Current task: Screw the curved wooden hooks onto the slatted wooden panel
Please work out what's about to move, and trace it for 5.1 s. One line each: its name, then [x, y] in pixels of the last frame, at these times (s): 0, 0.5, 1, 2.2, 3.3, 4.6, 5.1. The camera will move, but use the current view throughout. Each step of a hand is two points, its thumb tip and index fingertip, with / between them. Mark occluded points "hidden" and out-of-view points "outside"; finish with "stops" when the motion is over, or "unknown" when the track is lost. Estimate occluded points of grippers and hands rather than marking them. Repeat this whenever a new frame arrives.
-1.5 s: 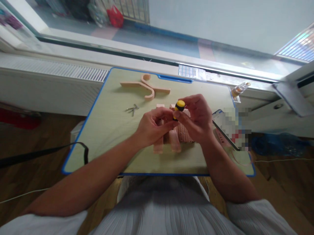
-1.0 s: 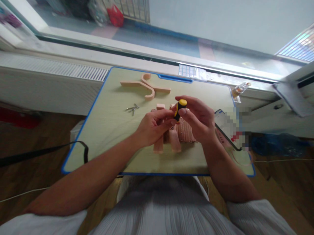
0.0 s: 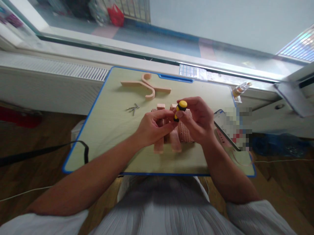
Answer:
right hand: [177, 115]/[180, 105] [181, 113]/[180, 96] [176, 115]/[182, 104] [183, 112]/[180, 97] [182, 113]/[180, 101] [175, 116]/[183, 108] [178, 115]/[180, 105]

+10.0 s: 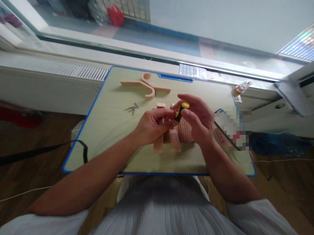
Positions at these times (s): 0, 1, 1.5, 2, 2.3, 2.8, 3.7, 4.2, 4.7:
right hand: [181, 113]/[179, 98] [183, 112]/[179, 103] [176, 117]/[184, 108] [179, 114]/[181, 105] [177, 115]/[186, 109] [179, 113]/[182, 105] [178, 116]/[184, 108] [182, 112]/[179, 105] [176, 117]/[184, 109]

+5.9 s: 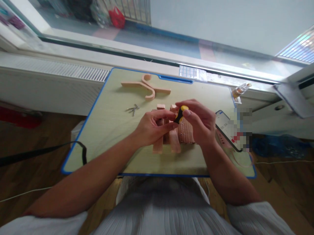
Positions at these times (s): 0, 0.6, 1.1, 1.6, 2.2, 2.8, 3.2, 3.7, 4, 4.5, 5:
right hand: [183, 113]/[178, 106] [178, 116]/[181, 111] [183, 113]/[179, 107] [178, 116]/[183, 111] [179, 116]/[184, 110] [179, 115]/[180, 109] [178, 117]/[178, 106] [177, 118]/[181, 112] [176, 119]/[187, 113] [178, 117]/[183, 111] [176, 118]/[182, 110]

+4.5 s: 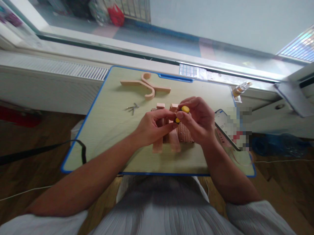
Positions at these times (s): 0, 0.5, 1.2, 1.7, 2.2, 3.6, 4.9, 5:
yellow and black screwdriver: [183, 113] [183, 113] [181, 113] [183, 113] [181, 118] [184, 114] [207, 112] [207, 113]
left hand: [180, 126]/[179, 119] [181, 126]/[181, 119] [182, 128]/[179, 119] [181, 126]/[179, 119] [181, 127]/[181, 119] [181, 128]/[179, 121] [175, 126]/[174, 117] [159, 99]/[159, 95]
right hand: [177, 116]/[183, 110] [176, 117]/[181, 109] [177, 116]/[182, 111] [177, 115]/[187, 113] [178, 119]/[174, 111] [177, 122]/[175, 116] [202, 102]/[205, 113] [202, 101]/[205, 114]

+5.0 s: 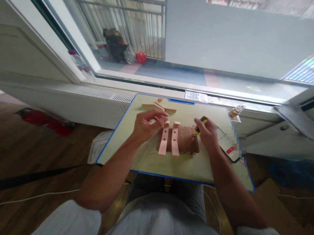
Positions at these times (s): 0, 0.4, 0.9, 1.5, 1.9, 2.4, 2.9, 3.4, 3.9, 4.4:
yellow and black screwdriver: [199, 127] [199, 127] [202, 119] [212, 122] [202, 124] [194, 123] stops
curved wooden hook: [156, 105] [153, 104] [169, 105] [195, 126] [189, 136] [184, 137] [183, 139] [187, 140] [183, 139] [184, 140]
left hand: [167, 116]/[167, 114] [153, 108]/[154, 105] [164, 107]/[162, 107] [190, 131]/[188, 126] [180, 139]/[183, 132] [165, 127]/[164, 119] [167, 128]/[166, 121] [167, 129]/[166, 121] [168, 128]/[166, 122] [154, 120]/[155, 115]
right hand: [195, 118]/[199, 128] [195, 119]/[197, 129] [187, 120]/[195, 112] [203, 118]/[203, 118] [192, 123]/[194, 129] [187, 126]/[185, 125] [186, 127]/[183, 124] [188, 127]/[186, 126] [187, 128]/[183, 125] [189, 128]/[185, 119]

